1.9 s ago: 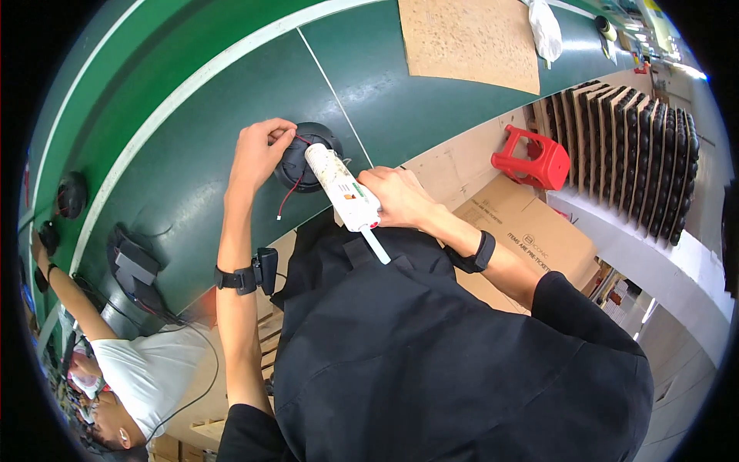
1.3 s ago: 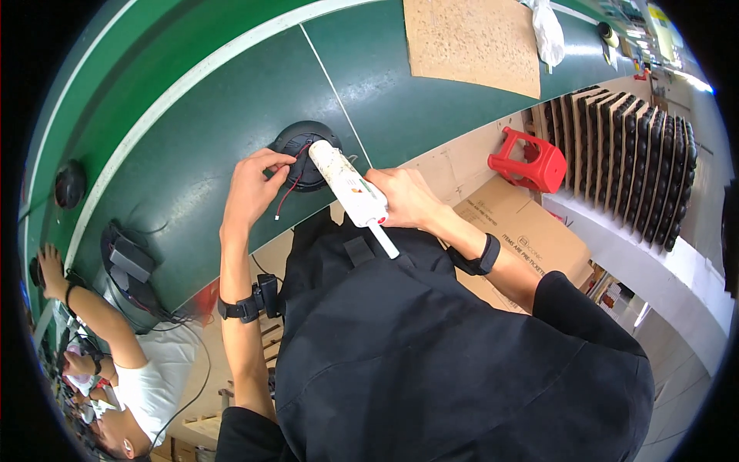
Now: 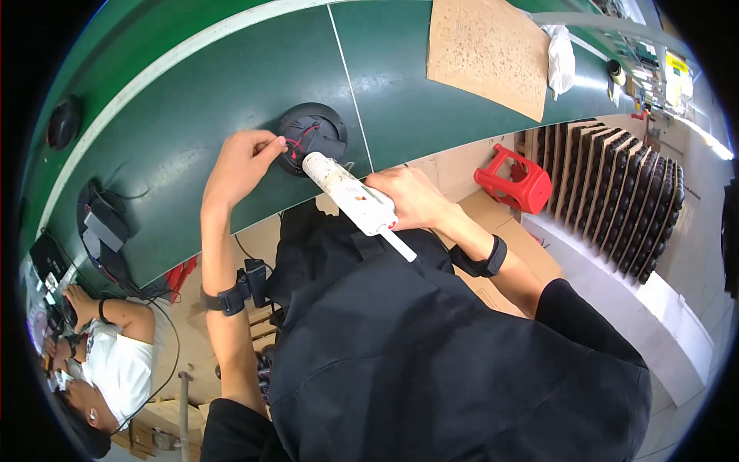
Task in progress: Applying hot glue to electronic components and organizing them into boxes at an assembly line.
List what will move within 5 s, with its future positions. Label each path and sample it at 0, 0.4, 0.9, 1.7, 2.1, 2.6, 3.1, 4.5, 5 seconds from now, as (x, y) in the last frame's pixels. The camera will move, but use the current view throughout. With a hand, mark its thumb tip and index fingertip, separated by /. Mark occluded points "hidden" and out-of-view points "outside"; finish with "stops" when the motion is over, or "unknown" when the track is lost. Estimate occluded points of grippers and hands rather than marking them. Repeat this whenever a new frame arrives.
white hot glue gun: (351, 195) (356, 192) (378, 171) (494, 167) (470, 156) (382, 178) (369, 203) (356, 205) (367, 205)
round black housing with red wire: (311, 139) (309, 138) (308, 136) (379, 78) stops
round black housing with red wire: (63, 122) (63, 122) (63, 122) (81, 92) (156, 84) (292, 141) (297, 150) (315, 165) (313, 162)
left hand: (280, 141)/(275, 152) (271, 174)/(267, 185) (267, 177)/(265, 140) (95, 105)/(80, 101) (154, 128)/(150, 114) (305, 214)/(305, 203) (284, 156)/(279, 151) (290, 172)/(295, 164) (313, 198)/(291, 214)
right hand: (371, 219)/(376, 196) (375, 216)/(379, 193) (392, 193)/(389, 178) (475, 190)/(477, 175) (448, 189)/(446, 169) (384, 213)/(387, 186) (384, 231)/(381, 205) (370, 223)/(374, 200) (382, 229)/(380, 200)

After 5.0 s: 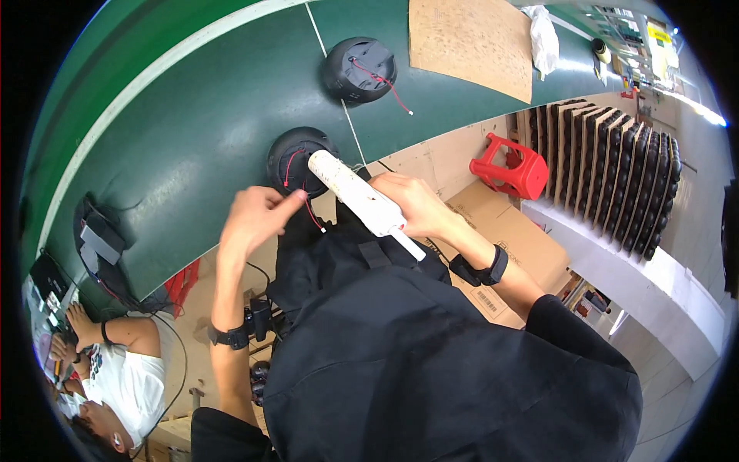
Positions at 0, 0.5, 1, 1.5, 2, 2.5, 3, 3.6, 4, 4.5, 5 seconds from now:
white hot glue gun: (358, 196) (354, 218) (346, 218) (351, 215) (367, 204) (475, 100) (448, 20) (427, 4) stops
round black housing with red wire: (300, 161) (304, 159) (303, 160) (304, 161) (300, 167) (300, 132) (277, 112) stops
flattened printed cardboard box: (508, 243) (508, 243) (508, 243) (508, 243) (508, 243) (508, 243) (508, 243) (508, 243) (495, 308) (488, 285) (481, 352)
left hand: (302, 197)/(283, 216) (288, 166)/(283, 184) (292, 160)/(287, 179) (282, 178)/(279, 190) (253, 173)/(262, 173) (311, 171)/(258, 120) (302, 226)/(290, 223) (460, 305)/(456, 310) (491, 300)/(492, 312) (488, 282)/(485, 289) (511, 339)/(510, 343)
right hand: (377, 223)/(372, 193) (383, 237)/(376, 212) (373, 235)/(375, 212) (381, 234)/(377, 208) (400, 221)/(400, 206) (479, 121)/(480, 105) (450, 45)/(455, 21) (416, 126)/(416, 124) (386, 228)/(384, 224) (404, 276)/(398, 275) (390, 284)/(384, 277)

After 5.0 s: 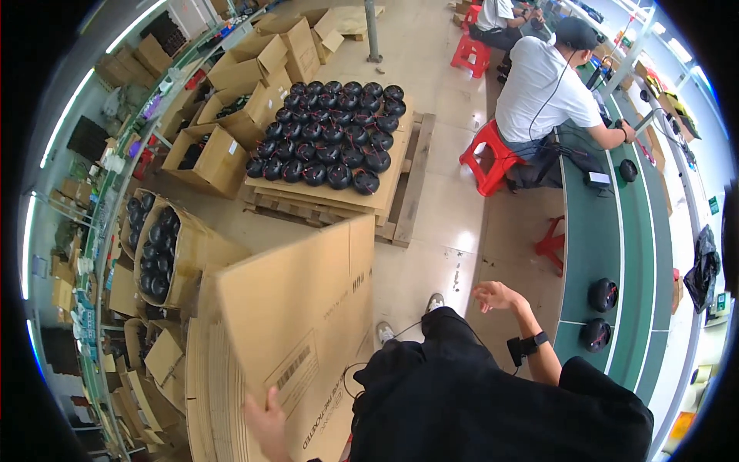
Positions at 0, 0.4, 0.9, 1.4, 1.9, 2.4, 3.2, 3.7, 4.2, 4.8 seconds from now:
flattened printed cardboard box: (303, 335) (288, 191) (260, 97) (303, 93) (331, 130) (344, 130) (348, 137) (340, 143) (316, 138) (310, 138)
left hand: (272, 391)/(250, 382) outside/(126, 456) unknown
right hand: (478, 295)/(474, 295) (462, 267)/(459, 269) (356, 202)/(354, 214) (400, 159)/(393, 174) (373, 162)/(385, 166) (375, 156)/(380, 161) (371, 198)/(376, 203) (379, 196)/(384, 200) (390, 205)/(396, 192) (382, 214)/(399, 214)

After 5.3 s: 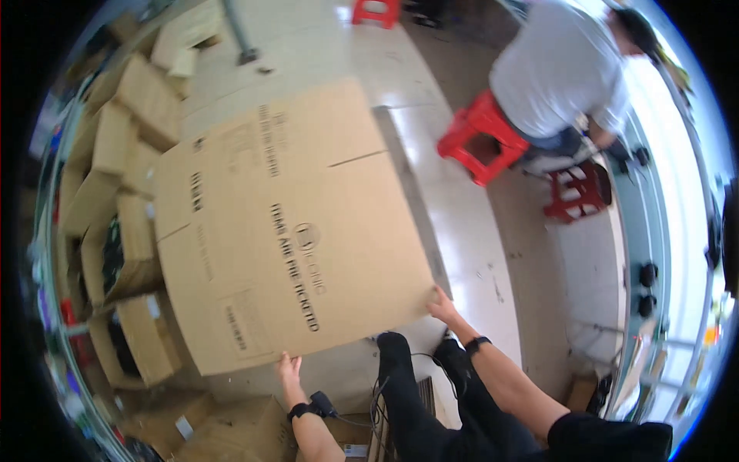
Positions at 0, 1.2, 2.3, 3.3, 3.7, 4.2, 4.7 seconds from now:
round black housing with red wire: (647, 306) (647, 306) (647, 306) (627, 317) (544, 347) (393, 363) (288, 354)
round black housing with red wire: (648, 275) (648, 275) (646, 279) (552, 336) (442, 426) outside (194, 435)
left hand: (285, 353)/(285, 350) (383, 344)/(383, 341) (631, 285)/(647, 261) (556, 335)/(521, 329) (460, 418)/(414, 428) (380, 457)/outside (216, 438)/(185, 433)
right hand: (423, 306)/(431, 287) (524, 394)/(520, 385) (635, 321)/(648, 322) (616, 325)/(626, 295) (539, 351)/(529, 312) (404, 363)/(366, 320) (297, 360)/(300, 304)

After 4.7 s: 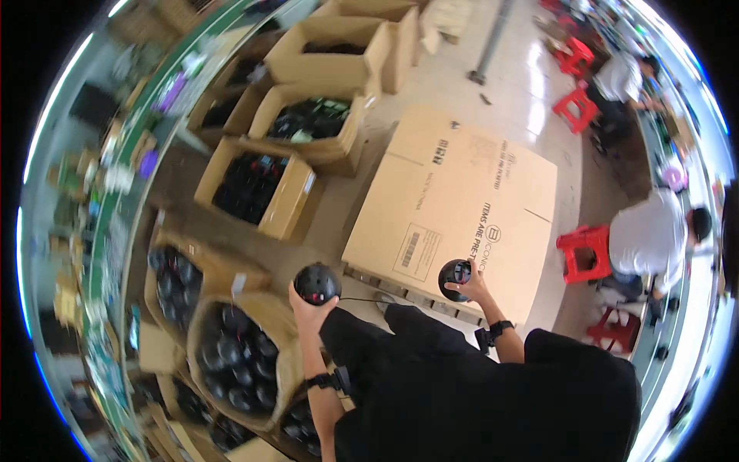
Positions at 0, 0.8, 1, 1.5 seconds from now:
round black housing with red wire: (456, 280) (387, 281) (339, 248) (339, 186)
round black housing with red wire: (316, 284) (361, 120) (399, 109) (427, 110)
left hand: (334, 300)/(293, 278) (364, 141)/(355, 116) (400, 126)/(396, 101) (425, 123)/(417, 102)
right hand: (446, 289)/(470, 260) (377, 287)/(413, 303) (321, 264)/(361, 272) (316, 204)/(355, 213)

